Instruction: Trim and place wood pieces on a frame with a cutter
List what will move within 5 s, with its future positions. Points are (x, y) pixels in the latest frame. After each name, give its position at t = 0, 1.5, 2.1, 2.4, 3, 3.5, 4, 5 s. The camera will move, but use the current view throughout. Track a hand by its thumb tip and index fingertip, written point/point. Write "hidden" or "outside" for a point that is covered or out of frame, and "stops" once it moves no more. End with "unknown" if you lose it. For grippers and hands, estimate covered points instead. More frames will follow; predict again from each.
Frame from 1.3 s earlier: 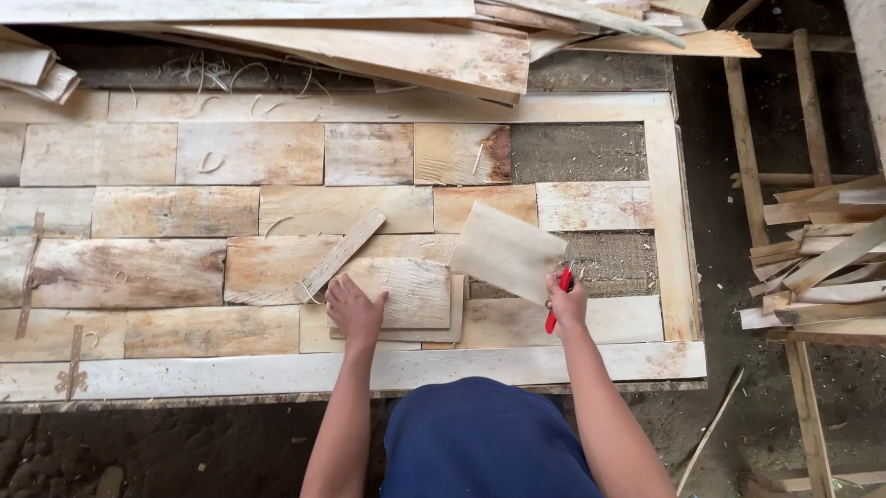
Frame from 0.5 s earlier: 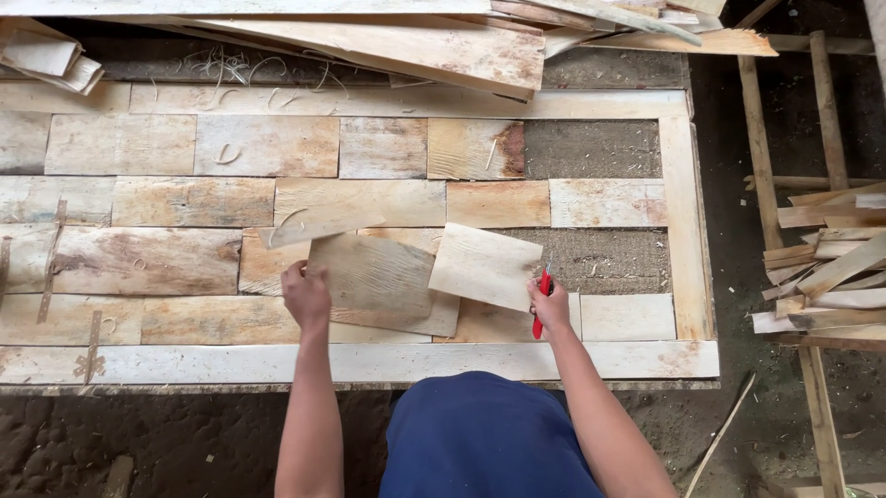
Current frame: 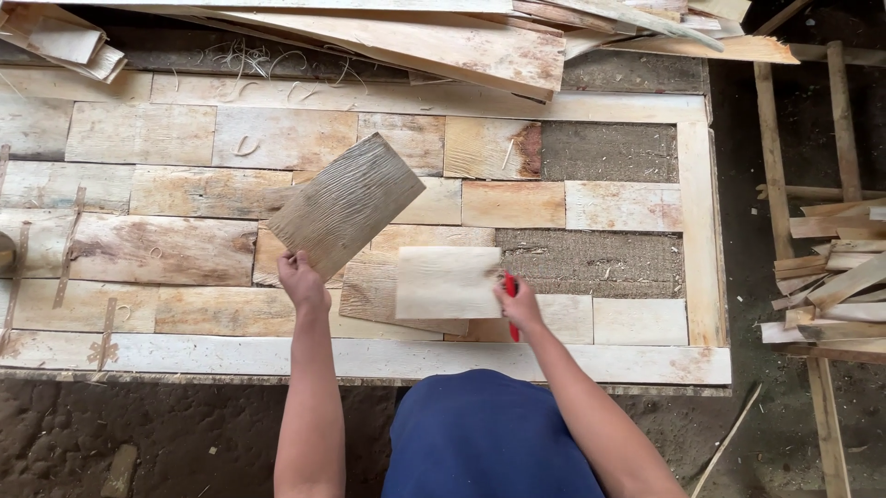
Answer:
red utility cutter: (511, 302) (600, 282) (697, 259) (703, 215) (693, 167) (709, 183) (676, 270) (662, 292)
short pale veneer piece: (448, 282) (368, 277) stops
grained beige veneer piece: (345, 206) (410, 183) stops
long veneer piece with knot: (385, 295) (521, 264) (629, 219) (638, 185) (631, 141) (641, 158) (599, 251) (578, 275)
left hand: (301, 254)/(299, 252) (399, 264)/(399, 254) (547, 247)/(530, 219) (563, 219)/(548, 194) (564, 184)/(550, 165) (569, 203)/(557, 182) (527, 288)/(520, 267) (504, 288)/(504, 285)
right hand: (494, 290)/(500, 288) (584, 267)/(591, 259) (680, 246)/(687, 232) (687, 210)/(692, 196) (675, 164)/(678, 152) (695, 175)/(695, 169) (655, 259)/(659, 255) (640, 282)/(642, 277)

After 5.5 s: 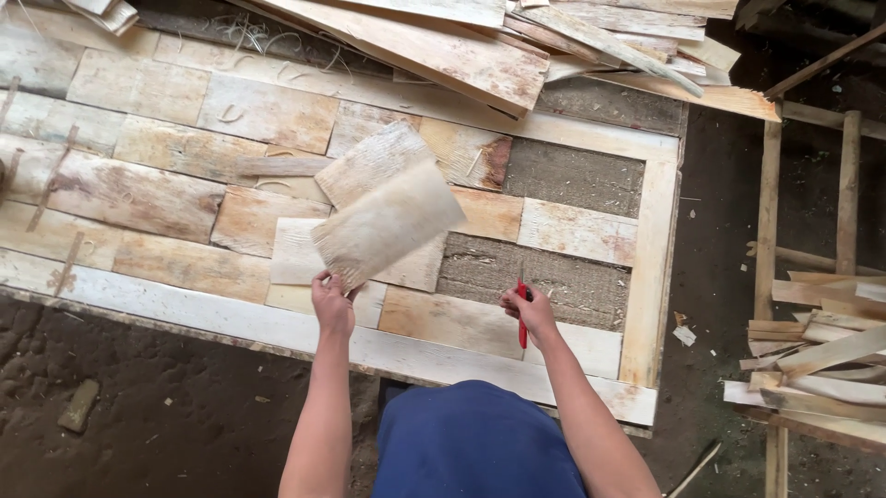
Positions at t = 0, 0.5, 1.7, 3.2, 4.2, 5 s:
red utility cutter: (522, 308) (464, 302) (507, 188) (482, 247) (527, 185) (537, 190)
grained beige veneer piece: (370, 163) (370, 163) (370, 163) (409, 209) (465, 154) (467, 151)
long veneer piece with knot: (388, 224) (269, 193) (271, 170) stops
yellow veneer piece with dark end: (465, 155) (465, 155) (460, 157) (387, 242) stops
left hand: (334, 276)/(330, 270) (260, 251)/(248, 250) (322, 205)/(311, 199) (351, 210)/(349, 199) (326, 217)/(333, 209) (339, 220)/(345, 210)
right hand: (506, 289)/(509, 290) (450, 287)/(452, 285) (493, 177)/(504, 180) (459, 235)/(470, 234) (509, 190)/(516, 187) (522, 199)/(531, 189)

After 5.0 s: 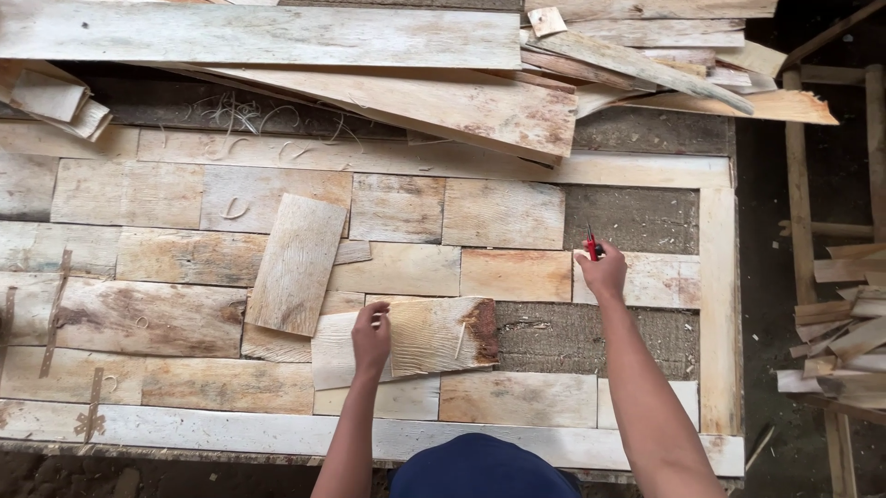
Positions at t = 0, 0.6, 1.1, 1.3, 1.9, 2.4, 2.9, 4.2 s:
red utility cutter: (591, 246) (615, 277) (613, 278) (613, 277) (618, 270) (563, 333) (569, 338) (734, 238)
long veneer piece with knot: (296, 263) (296, 263) (296, 263) (296, 263) (296, 263) (300, 264) (297, 255) (634, 219)
left hand: (384, 317)/(388, 305) (511, 303)/(518, 263) (503, 304)/(520, 262) (503, 303)/(520, 264) (499, 280)/(492, 251) (302, 320)/(272, 347) (288, 326)/(263, 318) (578, 229)/(567, 215)
right hand: (576, 258)/(583, 245) (604, 313)/(621, 284) (609, 313)/(619, 284) (607, 313)/(619, 282) (602, 290)/(623, 274) (553, 331)/(557, 343) (553, 338)/(551, 347) (714, 237)/(713, 230)

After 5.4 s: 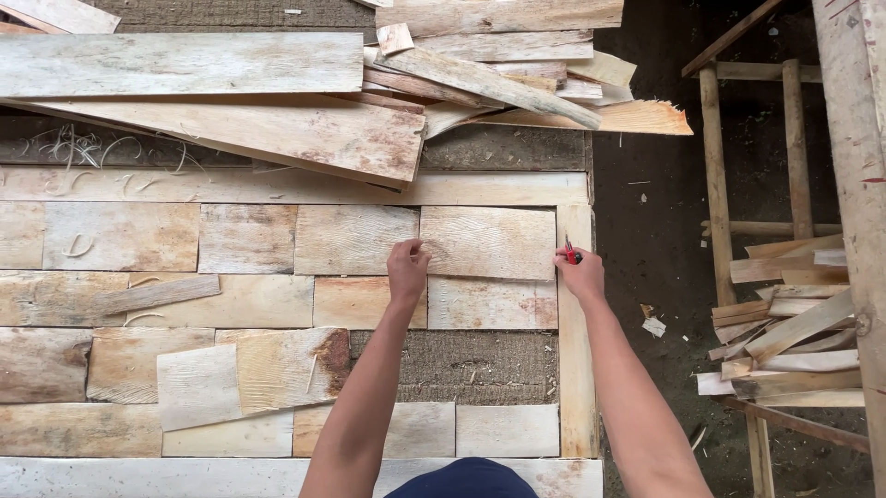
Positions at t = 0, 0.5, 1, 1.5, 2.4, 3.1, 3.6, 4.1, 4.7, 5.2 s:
red utility cutter: (572, 256) (538, 330) (357, 390) (373, 395) (358, 404) (400, 407) (463, 416) (467, 413) (471, 399) (470, 405)
short pale veneer piece: (201, 386) (201, 386) (201, 386) (201, 386) (206, 407) (212, 437) (223, 433) (231, 439) (239, 443) (238, 450)
long veneer piece with knot: (487, 242) (429, 287) (167, 315) (117, 318) (129, 320) stops
yellow veneer piece with dark end: (293, 369) (293, 369) (297, 373) (315, 350) (317, 336) (352, 336) (410, 355) stops
left hand: (432, 258)/(422, 243) (353, 302)/(354, 296) (168, 383)/(163, 385) (116, 383)/(109, 385) (177, 412)/(178, 410) (180, 428)/(186, 423) (192, 427)/(196, 423) (201, 428)/(205, 425) (212, 426)/(215, 424) (215, 425)/(219, 421)
right hand: (554, 262)/(555, 254) (520, 313)/(523, 306) (333, 407)/(351, 394) (348, 377)/(360, 373) (340, 381)/(354, 375) (381, 383)/(393, 375) (446, 396)/(454, 389) (450, 395)/(458, 386) (452, 393)/(459, 386) (451, 401)/(457, 389)

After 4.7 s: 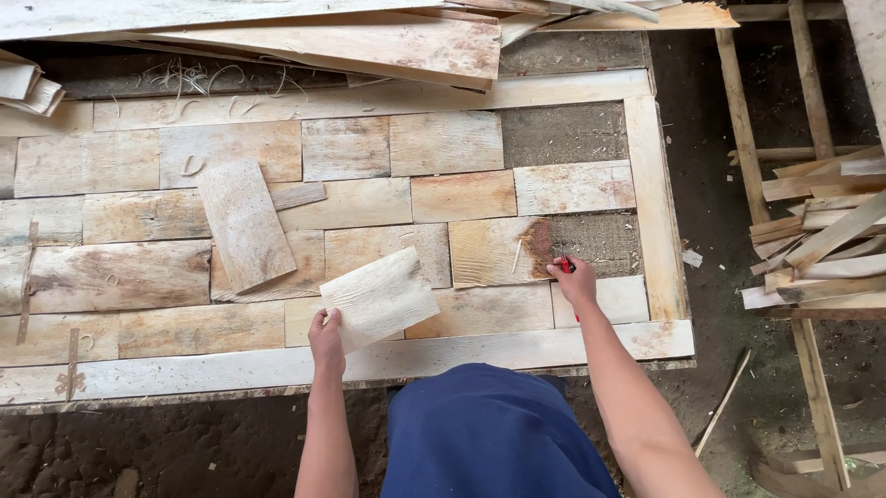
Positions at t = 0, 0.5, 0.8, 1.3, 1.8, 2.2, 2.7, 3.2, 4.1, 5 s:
red utility cutter: (568, 271) (570, 272) (569, 273) (556, 280) (504, 285) (493, 281) (489, 283) (501, 290) (576, 280) (638, 245)
long veneer piece with knot: (246, 225) (246, 225) (246, 225) (246, 225) (248, 225) (246, 219) (246, 217) (243, 206) (463, 273) (551, 230)
yellow veneer piece with dark end: (501, 252) (502, 251) (501, 251) (500, 251) (492, 237) stops
left hand: (333, 311)/(335, 311) (337, 310)/(338, 308) (343, 306)/(342, 300) (335, 305)/(334, 299) (305, 278)/(302, 269) (276, 260)/(230, 265) (274, 262)/(220, 265) (229, 253)/(196, 254) (382, 249)/(388, 248) (458, 209)/(457, 201)
right hand: (548, 268)/(553, 262) (551, 270)/(554, 261) (550, 271)/(553, 264) (540, 279)/(541, 274) (492, 292)/(491, 285) (482, 289)/(481, 284) (478, 289)/(477, 284) (490, 297)/(489, 292) (553, 260)/(548, 261) (620, 229)/(623, 225)

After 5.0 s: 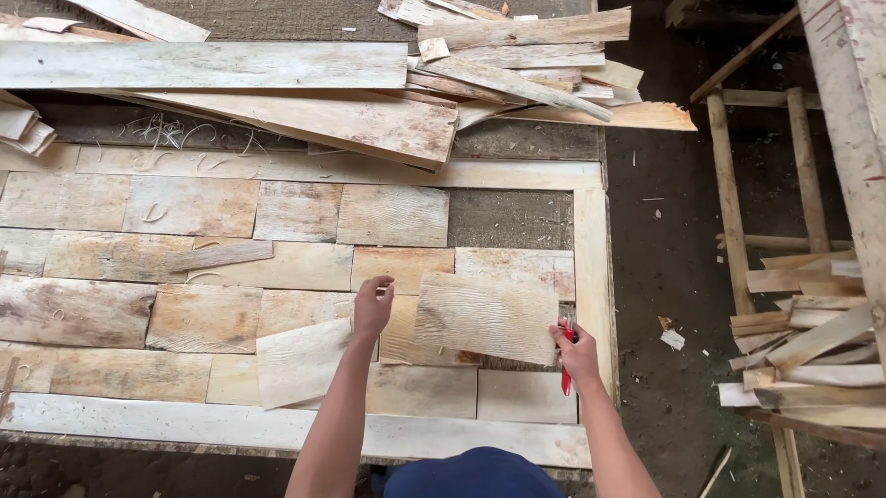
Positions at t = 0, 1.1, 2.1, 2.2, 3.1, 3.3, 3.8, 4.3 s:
red utility cutter: (566, 349) (508, 308) (470, 295) stops
long veneer piece with knot: (486, 318) (439, 358) stops
left hand: (392, 287)/(392, 279) (348, 293)/(351, 274) (351, 291)/(356, 272) (352, 291)/(356, 272) (357, 287)/(357, 272) stops
right hand: (549, 329)/(556, 324) (497, 308)/(499, 310) (452, 287)/(451, 284) stops

